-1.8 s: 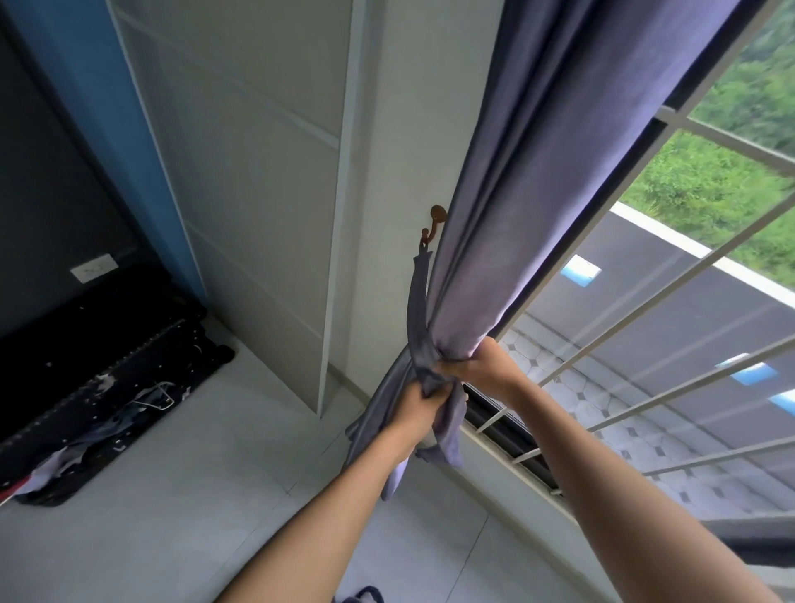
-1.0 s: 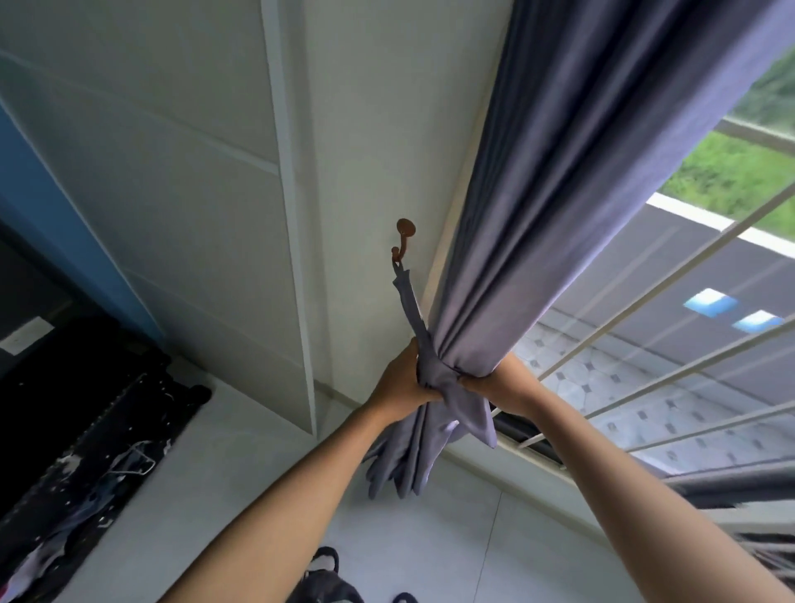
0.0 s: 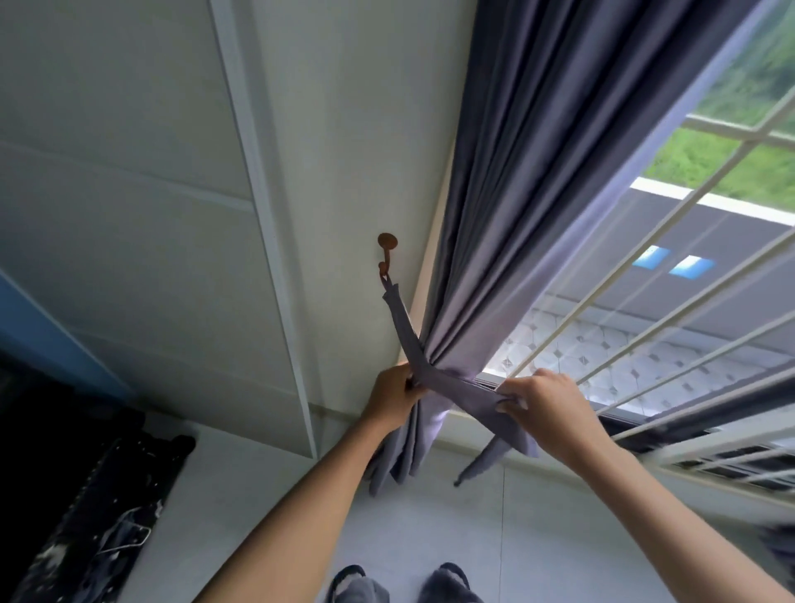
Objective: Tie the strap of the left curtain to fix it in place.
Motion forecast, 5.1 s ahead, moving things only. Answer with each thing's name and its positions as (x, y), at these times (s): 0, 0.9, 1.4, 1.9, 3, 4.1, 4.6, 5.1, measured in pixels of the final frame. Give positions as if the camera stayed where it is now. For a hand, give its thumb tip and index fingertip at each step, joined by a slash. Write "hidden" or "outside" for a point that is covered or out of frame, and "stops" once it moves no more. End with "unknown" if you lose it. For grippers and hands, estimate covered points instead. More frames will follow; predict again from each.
purple curtain: (528, 211) (514, 211) (508, 213) (510, 213) (505, 203) (465, 189) (428, 185) (431, 190)
purple fabric curtain strap: (447, 384) (434, 387) (434, 387) (427, 379) (431, 377) (429, 375) (440, 386) (434, 383)
left hand: (426, 381)/(422, 377) (431, 412)/(412, 415) (434, 405)/(415, 407) (434, 406)/(415, 406) (436, 397)/(426, 402) (435, 335)/(418, 318) (437, 336)/(427, 312) (395, 363)/(389, 372)
right hand: (496, 400)/(498, 400) (472, 374)/(487, 367) (460, 402)/(449, 359) (446, 386)/(454, 366) (434, 384)/(455, 353) (440, 380)/(493, 321) (440, 402)/(449, 375) (448, 400)/(449, 394)

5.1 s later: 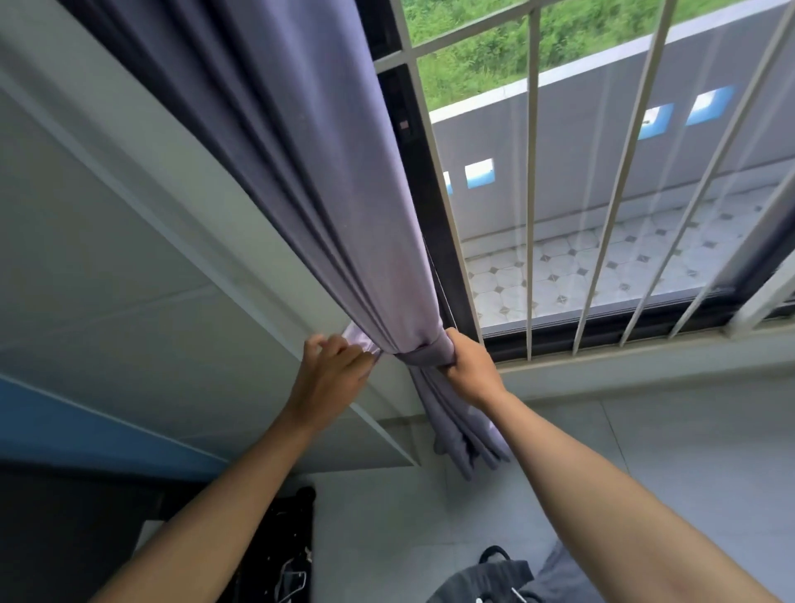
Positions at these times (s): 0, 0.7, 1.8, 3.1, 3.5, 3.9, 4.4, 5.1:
purple curtain: (338, 199) (340, 208) (378, 234) (371, 192) (366, 205) (353, 203) (367, 191) (391, 154)
purple fabric curtain strap: (420, 354) (430, 367) (459, 379) (450, 337) (445, 347) (439, 345) (437, 334) (430, 321)
left hand: (370, 353)/(368, 363) (400, 429)/(416, 414) (475, 404)/(418, 382) (470, 345)/(467, 366) (459, 358)/(462, 375) (474, 363)/(461, 357) (433, 370)/(439, 354) (407, 304)/(413, 324)
right hand: (446, 363)/(446, 357) (453, 381)/(461, 377) (478, 371)/(482, 366) (475, 293)/(464, 301) (462, 333)/(453, 318) (447, 361)/(438, 325) (444, 345)/(432, 310) (436, 331)/(434, 308)

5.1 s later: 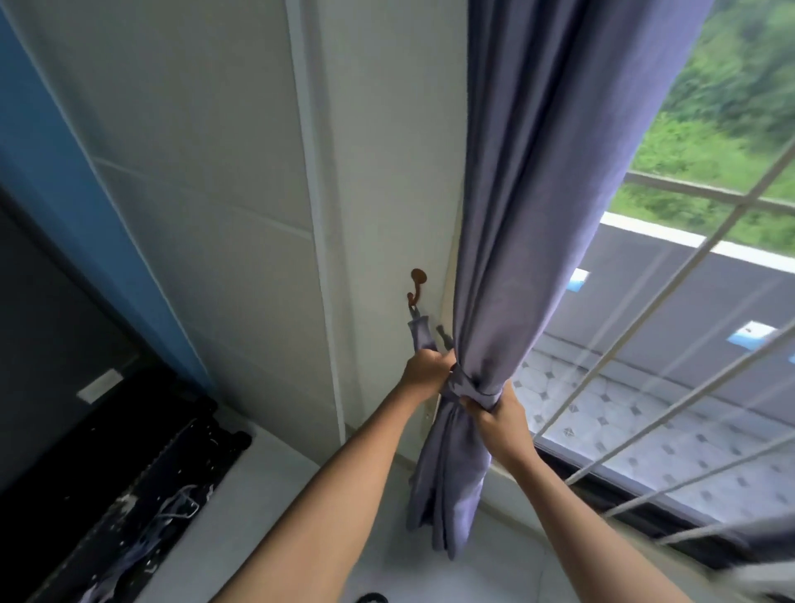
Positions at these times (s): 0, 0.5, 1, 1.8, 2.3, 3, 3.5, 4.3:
purple curtain: (528, 230) (523, 247) (509, 256) (526, 217) (533, 225) (532, 228) (507, 229) (501, 243)
purple fabric curtain strap: (462, 384) (469, 392) (449, 393) (436, 383) (439, 383) (446, 382) (446, 374) (446, 374)
left hand: (454, 357)/(448, 377) (450, 368)/(438, 365) (428, 361)/(432, 357) (406, 294)/(399, 294) (411, 290)/(409, 285) (422, 305)/(413, 296) (440, 413)/(430, 397) (428, 414)/(429, 414)
right hand: (463, 397)/(474, 377) (469, 426)/(481, 408) (481, 449)/(474, 440) (477, 438)/(470, 433) (476, 434)/(469, 431) (471, 422)/(469, 422) (472, 435)/(477, 440) (443, 413)/(452, 436)

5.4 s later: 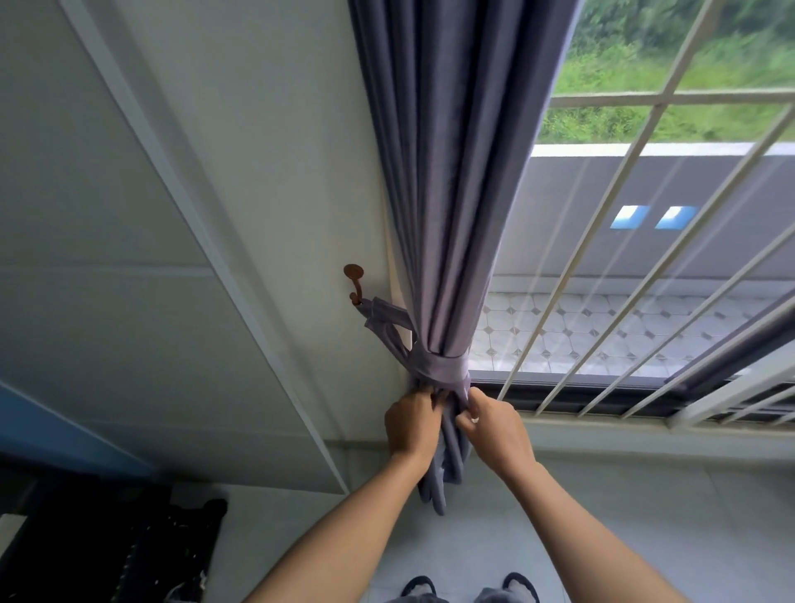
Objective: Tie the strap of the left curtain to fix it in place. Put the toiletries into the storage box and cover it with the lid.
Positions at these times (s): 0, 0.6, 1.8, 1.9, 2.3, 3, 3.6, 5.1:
purple curtain: (447, 211) (442, 208) (336, 411) stops
left hand: (442, 387)/(431, 397) (430, 399)/(412, 393) (552, 412)/(529, 421) (620, 412)/(598, 420) outside outside outside outside
right hand: (470, 415)/(478, 415) (462, 391)/(457, 370) (571, 426)/(577, 428) (642, 435)/(645, 434) outside outside outside outside

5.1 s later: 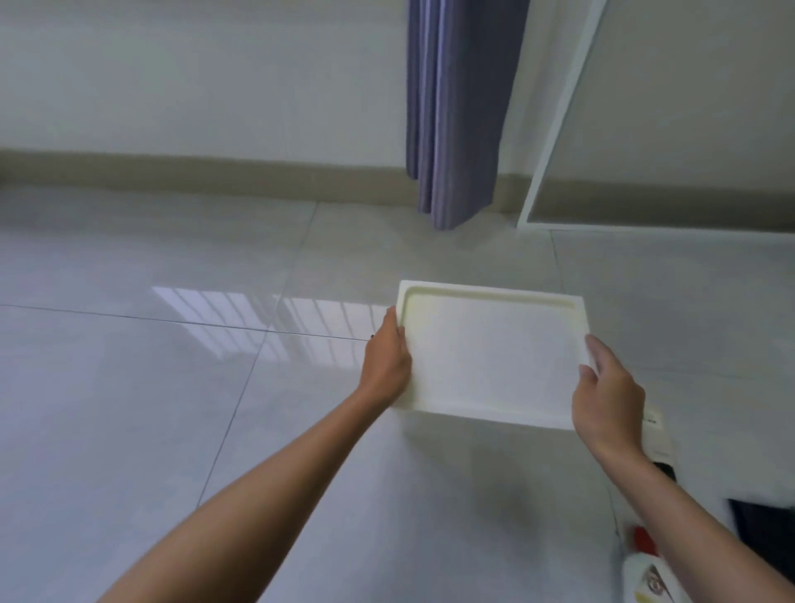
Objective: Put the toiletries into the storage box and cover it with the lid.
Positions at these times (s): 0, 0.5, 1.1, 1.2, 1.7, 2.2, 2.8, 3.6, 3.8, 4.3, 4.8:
white rectangular box lid: (492, 356) (255, 346) (255, 443) (256, 443) (271, 442) stops
pale pink tube with black cap: (658, 441) (658, 441) (658, 441) (658, 441) (658, 441) (658, 441) (663, 442) (502, 312) (475, 329) (474, 378) (482, 384)
long black pouch: (765, 532) (765, 532) (765, 532) (765, 532) (765, 532) (765, 532) (771, 561) (588, 347) (544, 358) (521, 393) (519, 391)
left hand: (396, 325)/(404, 309) (165, 367)/(184, 359) (163, 471)/(175, 471) (172, 465)/(174, 469) (343, 295)/(345, 264) (728, 427)/(731, 408) (682, 482)/(654, 425) (526, 343)/(487, 294) (492, 362)/(465, 321) (487, 396)/(477, 364) (497, 420)/(482, 377)
right hand: (590, 368)/(592, 337) (314, 319)/(332, 284) (301, 433)/(318, 383) (297, 440)/(317, 385) (423, 314)/(411, 287) outside (749, 560)/outside (597, 320)/(579, 332) (530, 333)/(530, 338) (505, 390)/(516, 368) (497, 406)/(519, 369)

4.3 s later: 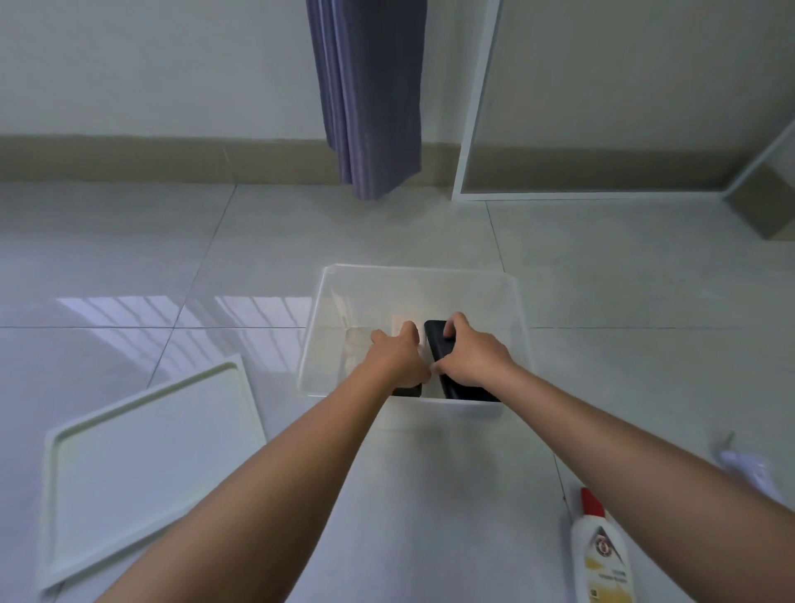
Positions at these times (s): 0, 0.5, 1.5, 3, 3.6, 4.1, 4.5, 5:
pale pink tube with black cap: (406, 354) (416, 361) (424, 372) stops
white lotion bottle with red cap: (602, 555) (602, 555) (602, 555) (408, 312) (366, 359) (370, 363) (373, 362) (378, 370)
round pink container: (661, 519) (661, 519) (661, 519) (492, 294) (412, 336) (412, 339) (409, 337) (418, 339)
left hand: (421, 372)/(410, 339) (435, 397)/(419, 354) (449, 320)/(452, 291) (438, 314)/(410, 246) (384, 350)/(371, 320) (390, 369)/(361, 326) (379, 379)/(362, 354) (411, 321)/(386, 317)
right hand: (439, 364)/(450, 338) (434, 382)/(456, 340) (524, 286)/(522, 259) (477, 316)/(495, 266) (405, 350)/(423, 330) (407, 347)/(432, 343) (410, 347)/(432, 342) (432, 320)/(444, 308)

